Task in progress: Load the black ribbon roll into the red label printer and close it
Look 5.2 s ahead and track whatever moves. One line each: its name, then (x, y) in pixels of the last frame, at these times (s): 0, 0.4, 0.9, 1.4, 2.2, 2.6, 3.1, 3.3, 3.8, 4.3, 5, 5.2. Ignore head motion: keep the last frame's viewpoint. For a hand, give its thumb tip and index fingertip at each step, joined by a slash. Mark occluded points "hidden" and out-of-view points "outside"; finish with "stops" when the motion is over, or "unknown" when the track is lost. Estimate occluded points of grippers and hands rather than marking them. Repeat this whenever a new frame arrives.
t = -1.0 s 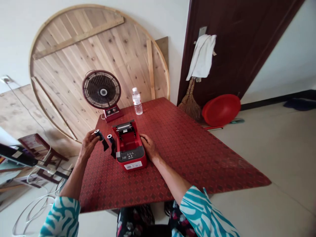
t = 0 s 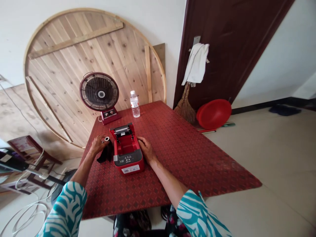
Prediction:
black ribbon roll with white core: (108, 143) (110, 147) (129, 148) (129, 150) hidden hidden hidden hidden hidden (127, 150) stops
left hand: (107, 141)/(106, 138) (112, 147)/(112, 136) (127, 148)/(132, 146) (126, 148)/(130, 147) (112, 156)/(119, 151) (112, 157)/(120, 153) (113, 156)/(114, 149) (114, 156)/(115, 147) (115, 157)/(116, 147) (115, 157)/(116, 147) (116, 148)/(117, 143) (127, 147)/(130, 145)
right hand: (139, 140)/(136, 138) (139, 140)/(135, 138) (138, 140)/(135, 138) (140, 136)/(137, 133) (140, 145)/(133, 147) (142, 147)/(134, 146) (141, 143)/(136, 139) stops

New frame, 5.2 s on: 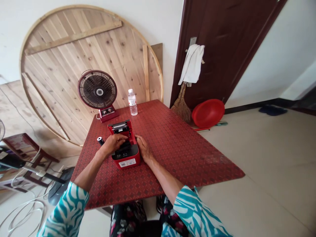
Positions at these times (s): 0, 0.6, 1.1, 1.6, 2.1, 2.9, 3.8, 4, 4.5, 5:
black ribbon roll with white core: (101, 142) (101, 142) (101, 142) hidden hidden hidden (119, 144) (125, 143) (125, 145) (122, 146)
black ribbon roll with white core: (124, 144) (123, 142) (97, 130) (107, 138) stops
left hand: (124, 142)/(128, 141) (124, 143)/(129, 138) (97, 130)/(94, 125) (106, 137)/(105, 134) (107, 138)/(106, 136) (102, 139)/(104, 136) (116, 146)/(117, 137) (120, 146)/(127, 141) (123, 143)/(126, 143) (121, 154)/(123, 151)
right hand: (138, 138)/(133, 136) (137, 138)/(133, 136) (137, 139)/(133, 136) (137, 139)/(134, 137) (137, 140)/(134, 137) (137, 140)/(134, 137) (136, 140)/(133, 137) (136, 140)/(133, 137) (137, 140)/(134, 137) (134, 124)/(128, 126)

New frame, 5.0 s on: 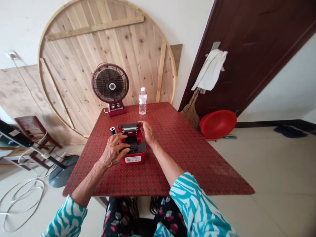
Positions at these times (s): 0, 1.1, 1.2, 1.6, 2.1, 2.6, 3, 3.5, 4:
black ribbon roll with white core: (131, 141) hidden hidden hidden hidden (130, 135) (130, 135) (134, 133) (135, 137)
left hand: (128, 149)/(130, 146) (117, 147)/(118, 141) (118, 147)/(120, 141) (120, 142)/(122, 138) (122, 143)/(122, 135) (122, 144)/(122, 137) (121, 144)/(122, 137) (124, 137)/(128, 135) (136, 138)/(136, 135)
right hand: (144, 122)/(137, 122) (147, 136)/(143, 132) stops

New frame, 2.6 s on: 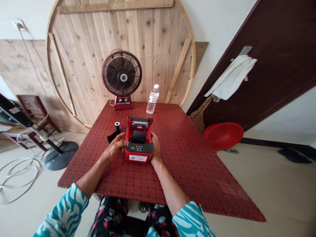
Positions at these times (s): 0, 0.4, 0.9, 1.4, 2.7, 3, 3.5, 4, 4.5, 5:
black ribbon roll with white core: (139, 137) (139, 137) (144, 133) (144, 139) (141, 137) (142, 137) (109, 132) stops
black ribbon roll with white core: (118, 127) (118, 127) (118, 127) (118, 127) (118, 127) (118, 127) (118, 127) (118, 127) (119, 123) (140, 135)
left hand: (126, 142)/(126, 133) (125, 142)/(126, 133) (129, 134)/(135, 133) (143, 138)/(143, 135) (137, 138)/(139, 137) (138, 137)/(143, 133) (108, 130)/(107, 126) (110, 124)/(110, 118) (117, 124)/(117, 121) (139, 138)/(143, 132)

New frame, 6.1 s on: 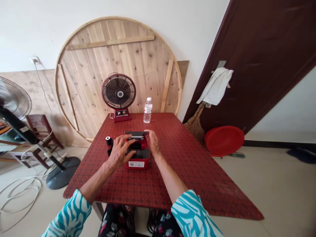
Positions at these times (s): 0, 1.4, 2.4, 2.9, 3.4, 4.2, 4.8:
left hand: (135, 151)/(134, 141) (100, 141)/(99, 138) (126, 150)/(124, 142) stops
right hand: (151, 132)/(144, 131) (153, 144)/(148, 141) (151, 144)/(147, 141) stops

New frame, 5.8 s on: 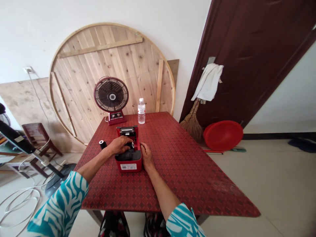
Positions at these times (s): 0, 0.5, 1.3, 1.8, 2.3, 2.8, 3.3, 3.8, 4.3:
black ribbon roll with white core: (103, 145) (103, 145) (103, 145) (101, 145) (130, 146) (129, 146) (129, 151) (128, 150) hidden
black ribbon roll with white core: (129, 146) (105, 133) (112, 140) stops
left hand: (129, 149)/(135, 145) (107, 131)/(106, 127) (101, 143)/(100, 137) (104, 144)/(104, 138) (129, 148)/(134, 146) (127, 149)/(132, 148) (127, 149)/(130, 149) (124, 155)/(128, 154) (117, 153)/(122, 149)
right hand: (142, 146)/(139, 143) (142, 146)/(140, 143) (142, 146)/(140, 143) (142, 146)/(139, 143) (141, 145)/(138, 142) (142, 145)/(138, 142) (143, 145)/(139, 141) (142, 128)/(137, 128) (143, 146)/(138, 145)

